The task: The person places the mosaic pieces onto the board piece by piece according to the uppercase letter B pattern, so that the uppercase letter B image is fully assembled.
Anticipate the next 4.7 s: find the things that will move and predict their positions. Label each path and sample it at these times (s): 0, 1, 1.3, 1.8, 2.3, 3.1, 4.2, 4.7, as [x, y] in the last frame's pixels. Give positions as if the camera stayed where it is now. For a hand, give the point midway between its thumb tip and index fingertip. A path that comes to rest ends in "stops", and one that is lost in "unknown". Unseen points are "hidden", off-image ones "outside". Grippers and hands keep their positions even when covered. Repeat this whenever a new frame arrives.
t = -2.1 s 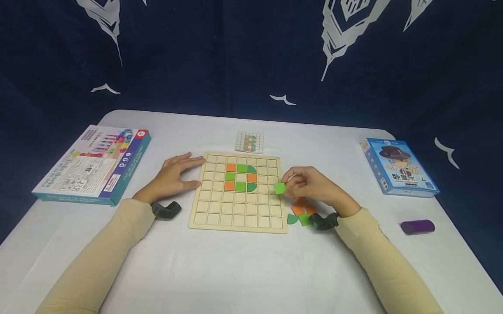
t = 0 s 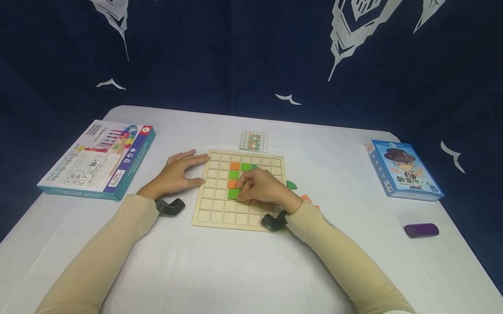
right hand: [243, 196] [243, 195] [254, 193] [286, 188] [308, 191] [316, 193] stops

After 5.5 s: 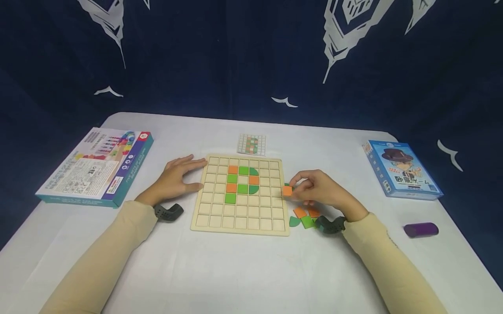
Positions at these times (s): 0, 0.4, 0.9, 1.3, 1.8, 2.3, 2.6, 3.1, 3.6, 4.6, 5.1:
orange square tile: [287, 191] [274, 190] [256, 192] [250, 194] [243, 199] stops
right hand: [297, 194] [283, 192] [267, 194] [259, 197] [253, 200] [251, 201] [251, 201] [262, 197] [289, 191] [299, 186] [295, 188]

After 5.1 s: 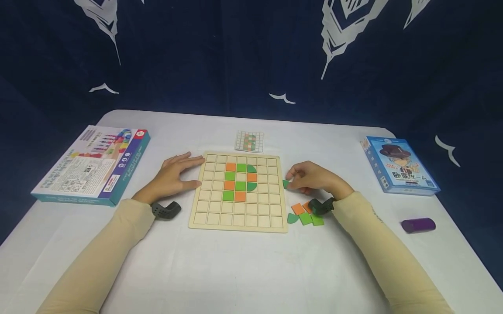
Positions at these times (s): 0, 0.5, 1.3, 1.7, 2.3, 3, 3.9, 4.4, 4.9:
dark green quarter-circle tile: [287, 184] [286, 184] [286, 182] [284, 181] [270, 186] [255, 190] [252, 196] stops
right hand: [293, 185] [291, 185] [290, 187] [288, 182] [275, 184] [262, 189] [257, 194] stops

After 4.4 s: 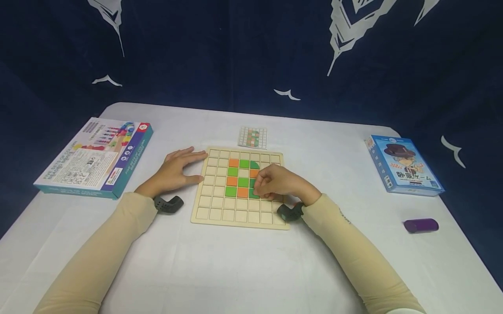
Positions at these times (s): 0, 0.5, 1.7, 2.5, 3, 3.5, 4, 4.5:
orange square tile: hidden hidden [312, 205] [312, 205] [312, 203] [311, 196] [305, 190] [292, 190]
right hand: [261, 194] [262, 192] [313, 187] [322, 204] [322, 205] [322, 198] [315, 193] [302, 193]

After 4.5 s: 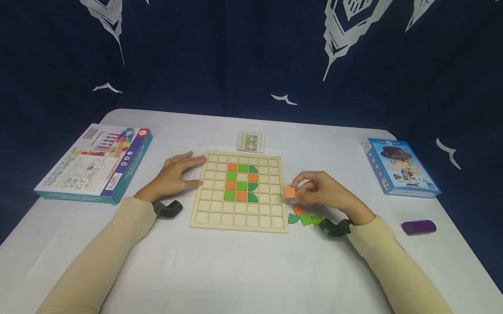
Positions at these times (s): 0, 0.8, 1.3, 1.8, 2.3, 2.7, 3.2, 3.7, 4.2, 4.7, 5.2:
orange square tile: [290, 193] [258, 194] [243, 200] [234, 206] [229, 206] stops
right hand: [300, 195] [266, 197] [252, 203] [243, 208] [239, 208] [238, 208] [238, 208] [254, 203] [281, 201] [305, 205] [314, 208]

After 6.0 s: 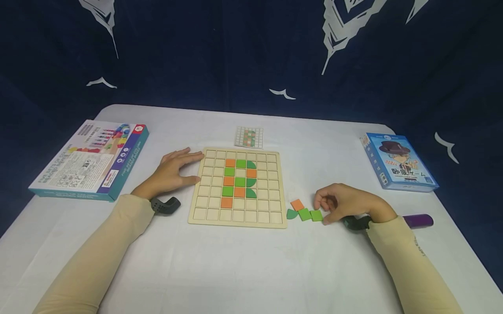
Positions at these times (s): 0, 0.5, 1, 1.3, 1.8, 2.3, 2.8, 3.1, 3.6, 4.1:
light green square tile: [316, 215] [314, 206] [310, 198] [305, 193] [295, 189] [281, 190] [262, 189] [252, 193] [241, 201] [232, 208]
right hand: [327, 219] [324, 210] [321, 200] [316, 196] [306, 193] [291, 193] [272, 191] [262, 195] [251, 203] [242, 210]

